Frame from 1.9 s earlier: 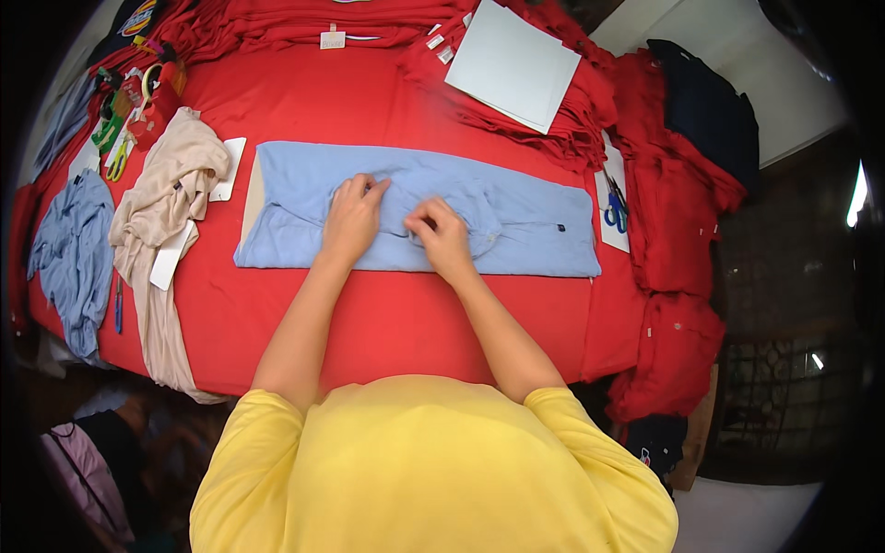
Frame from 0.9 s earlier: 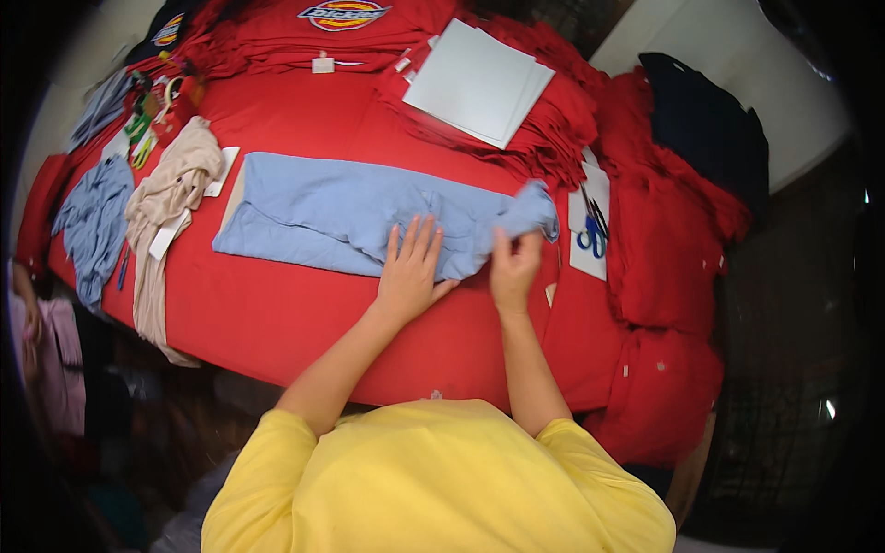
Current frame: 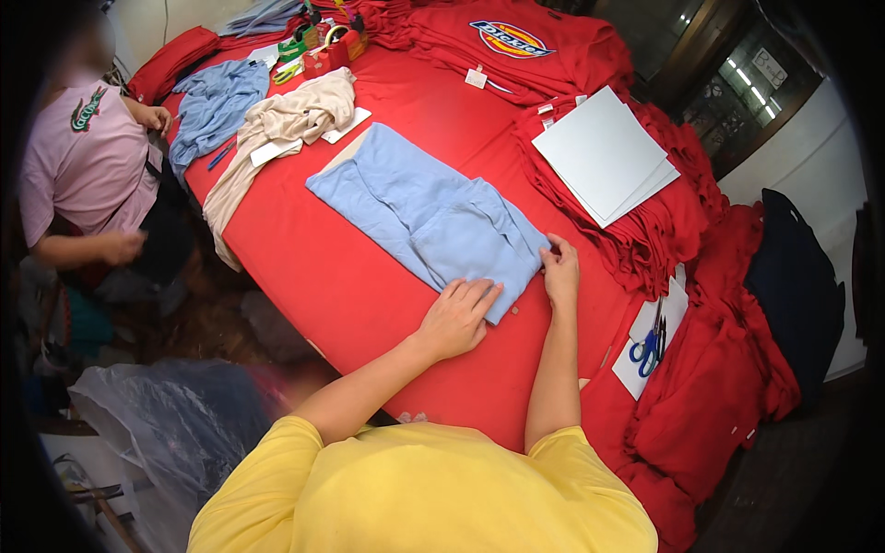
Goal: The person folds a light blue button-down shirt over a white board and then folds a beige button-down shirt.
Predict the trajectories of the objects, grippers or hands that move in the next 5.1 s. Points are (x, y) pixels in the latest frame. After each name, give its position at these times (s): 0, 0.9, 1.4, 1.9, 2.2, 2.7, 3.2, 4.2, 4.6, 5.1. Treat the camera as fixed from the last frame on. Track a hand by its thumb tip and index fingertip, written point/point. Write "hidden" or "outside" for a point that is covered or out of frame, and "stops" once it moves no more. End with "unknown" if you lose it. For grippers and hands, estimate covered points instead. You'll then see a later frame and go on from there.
light blue button-down shirt with white board and tag: (429, 221) (432, 215) (475, 254) (488, 261) (480, 256) (480, 257) (481, 255) (501, 266) (493, 263) (492, 264)
left hand: (482, 321)/(498, 286) (461, 246)/(459, 235) (472, 272)/(481, 252) (495, 302)/(508, 279) (536, 354)/(538, 344) (500, 341)/(504, 345) (520, 300)/(518, 299) (568, 379)/(570, 365) (563, 375)/(577, 357) (561, 384)/(563, 370)
right hand: (540, 248)/(550, 239) (460, 213)/(491, 191) (602, 360)/(614, 343) (607, 322)/(620, 309) (557, 360)/(567, 340) (557, 356)/(554, 351) (566, 345)/(572, 325) (612, 324)/(615, 320) (618, 307)/(625, 302) (607, 322)/(619, 317)

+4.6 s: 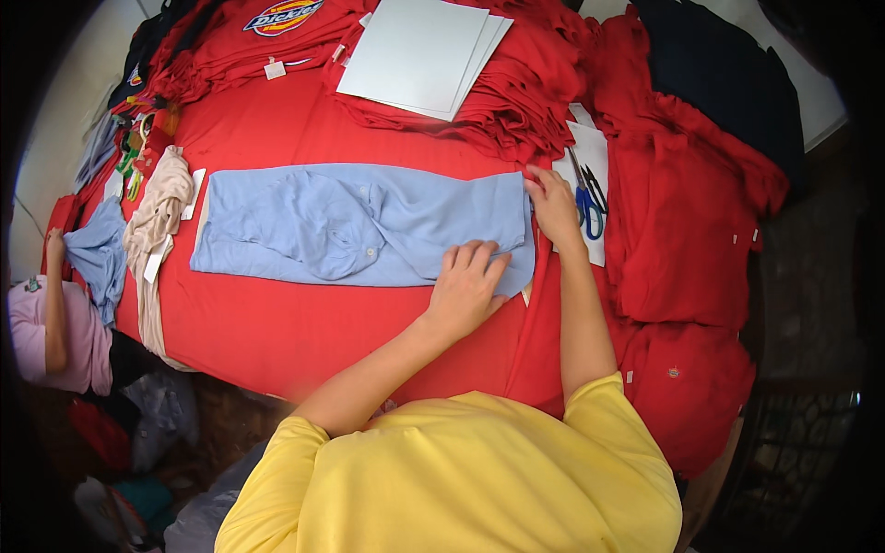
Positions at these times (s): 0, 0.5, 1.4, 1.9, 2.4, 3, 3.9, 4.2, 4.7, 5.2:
light blue button-down shirt with white board and tag: (366, 225) (365, 227) (365, 220) (362, 223) (359, 221) (359, 224) (302, 227) stops
left hand: (502, 287)/(503, 263) (499, 300)/(493, 285) (391, 233)/(393, 220) (477, 289)/(482, 254) (486, 250)/(488, 234) (492, 283)/(502, 255) (324, 230)/(317, 215) (303, 200)/(301, 181) (311, 203)/(296, 203) (298, 204)/(285, 204)
right hand: (525, 185)/(531, 174) (524, 205)/(535, 193) (534, 222)/(536, 215) (526, 228)/(543, 220) (514, 279)/(510, 296) (515, 271)/(528, 237) (380, 239)/(373, 229) (408, 199)/(415, 190) (417, 182)/(416, 181) (427, 157)/(425, 160)

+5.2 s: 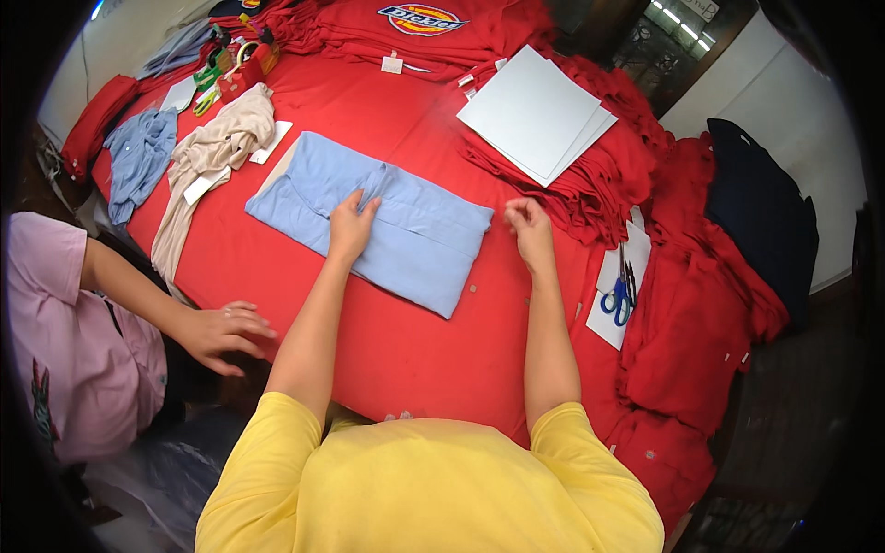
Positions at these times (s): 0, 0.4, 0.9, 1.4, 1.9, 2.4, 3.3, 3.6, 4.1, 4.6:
light blue button-down shirt with white board and tag: (373, 220) (374, 218) (373, 218) (374, 219) (372, 221) (372, 216) (355, 214) (366, 217) (379, 227) (396, 264)
left hand: (380, 199)/(362, 193) (376, 199)/(363, 191) (376, 199)/(359, 192) (383, 202)/(367, 187) (453, 286)/(435, 237) (479, 294)/(455, 244) (316, 195)/(304, 191) (321, 198)/(310, 199) (329, 222)/(316, 224) (365, 333)/(349, 322)
right hand: (511, 207)/(506, 208) (478, 219)/(477, 228) (493, 225)/(498, 225) (473, 251)/(478, 226) (469, 257)/(475, 232) (479, 259)/(479, 242) (432, 231)/(428, 206) (414, 229)/(417, 219) (441, 213)/(453, 210) (445, 220)/(443, 189)

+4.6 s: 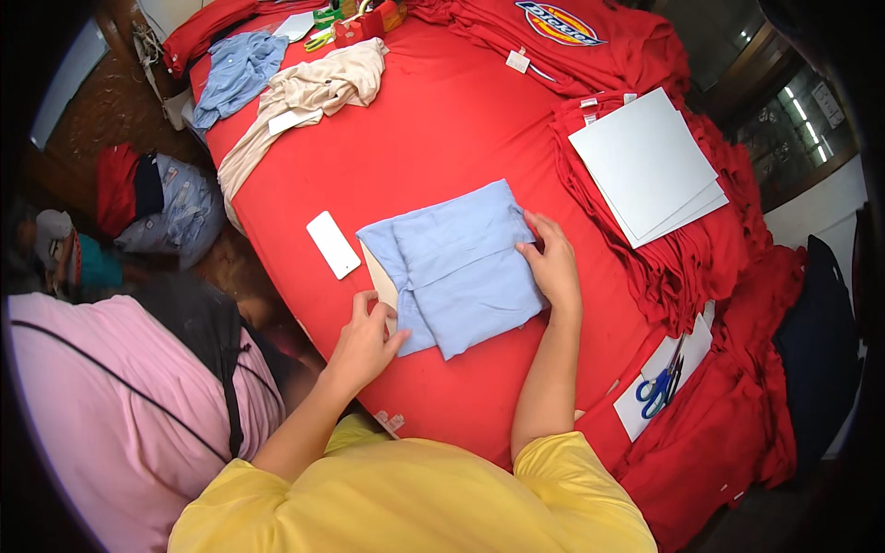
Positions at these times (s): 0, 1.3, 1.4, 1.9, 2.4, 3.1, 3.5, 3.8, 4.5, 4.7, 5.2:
light blue button-down shirt with white board and tag: (454, 270) (457, 278) (452, 279) (455, 284) (461, 279) (454, 286) (455, 285) (452, 290) (448, 282) (450, 286) (454, 287)
left hand: (396, 325)/(385, 308) (433, 334)/(404, 307) (429, 335)/(403, 316) (418, 328)/(401, 309) (398, 319)/(393, 306) (404, 334)/(397, 329) (403, 343)/(399, 333) (407, 341)/(388, 305) (456, 366)/(469, 339) (456, 367)/(468, 341) (390, 327)/(363, 281)
right hand: (520, 244)/(530, 211) (436, 187)/(438, 195) (415, 202)/(412, 194) (436, 199)/(433, 176) (527, 323)/(537, 303) (502, 328)/(506, 333) (498, 335)/(511, 334) (487, 345)/(516, 322) (448, 238)/(465, 209) (470, 251)/(480, 223) (470, 337)/(483, 306)

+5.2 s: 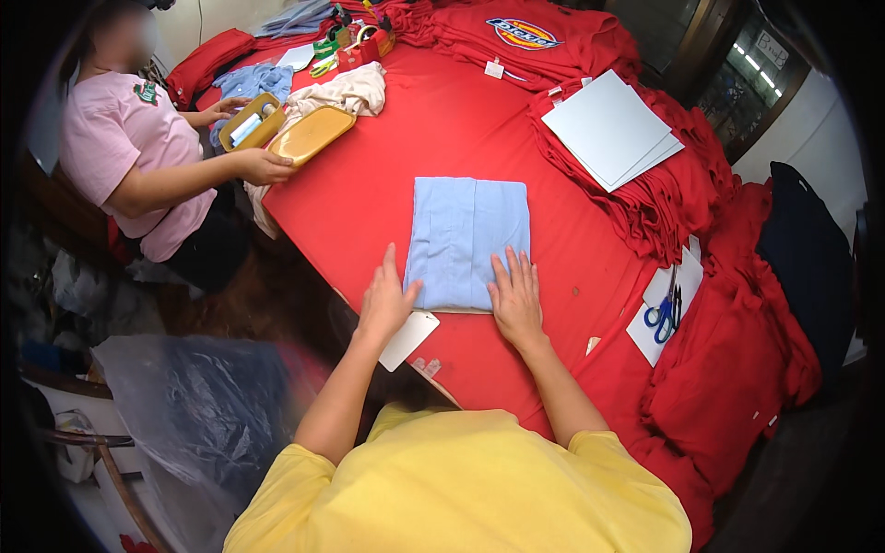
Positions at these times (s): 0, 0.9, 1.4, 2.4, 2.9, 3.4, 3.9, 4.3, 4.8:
light blue button-down shirt with white board and tag: (469, 243) (466, 254) (458, 277) (460, 269) (459, 268) (450, 256) (439, 247) stops
left hand: (418, 285)/(391, 248) (397, 179)/(399, 183) (422, 200)/(424, 196) (384, 230)/(387, 220) (385, 228)/(385, 224) (406, 248)/(405, 238) (373, 252)/(370, 250) (368, 266)/(371, 261) (380, 264)/(383, 255)
right hand: (487, 287)/(494, 257) (536, 195)/(515, 170) (505, 221)/(503, 213) (514, 202)/(514, 201) (516, 203)/(515, 203) (518, 204)/(519, 205) (497, 263)/(512, 276) (456, 311)/(470, 330) (462, 321)/(476, 330)

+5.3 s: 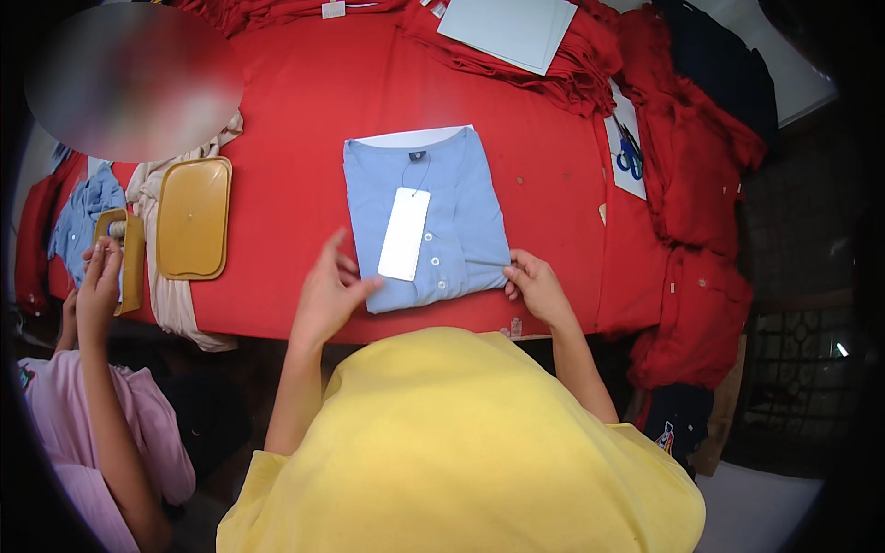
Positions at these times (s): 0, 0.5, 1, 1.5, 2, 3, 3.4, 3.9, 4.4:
light blue button-down shirt with white board and tag: (425, 218) (424, 226) (421, 241) (419, 239) (415, 226) (402, 173) (402, 171) (403, 165) (407, 162)
left hand: (372, 276)/(350, 238) (471, 145)/(452, 133) (467, 147)/(452, 145) (353, 168)/(347, 168) (346, 154)/(355, 137) (348, 108)/(346, 104) (368, 160)/(352, 138) (390, 178)/(360, 141) (409, 142)/(392, 136)
right hand: (506, 268)/(500, 270) (497, 259)/(499, 239) (476, 181)/(478, 165) (465, 175)/(463, 150) (463, 153)/(458, 134) (374, 149)/(381, 116) (378, 145)/(382, 117) (427, 154)/(424, 151) (459, 162)/(451, 148)

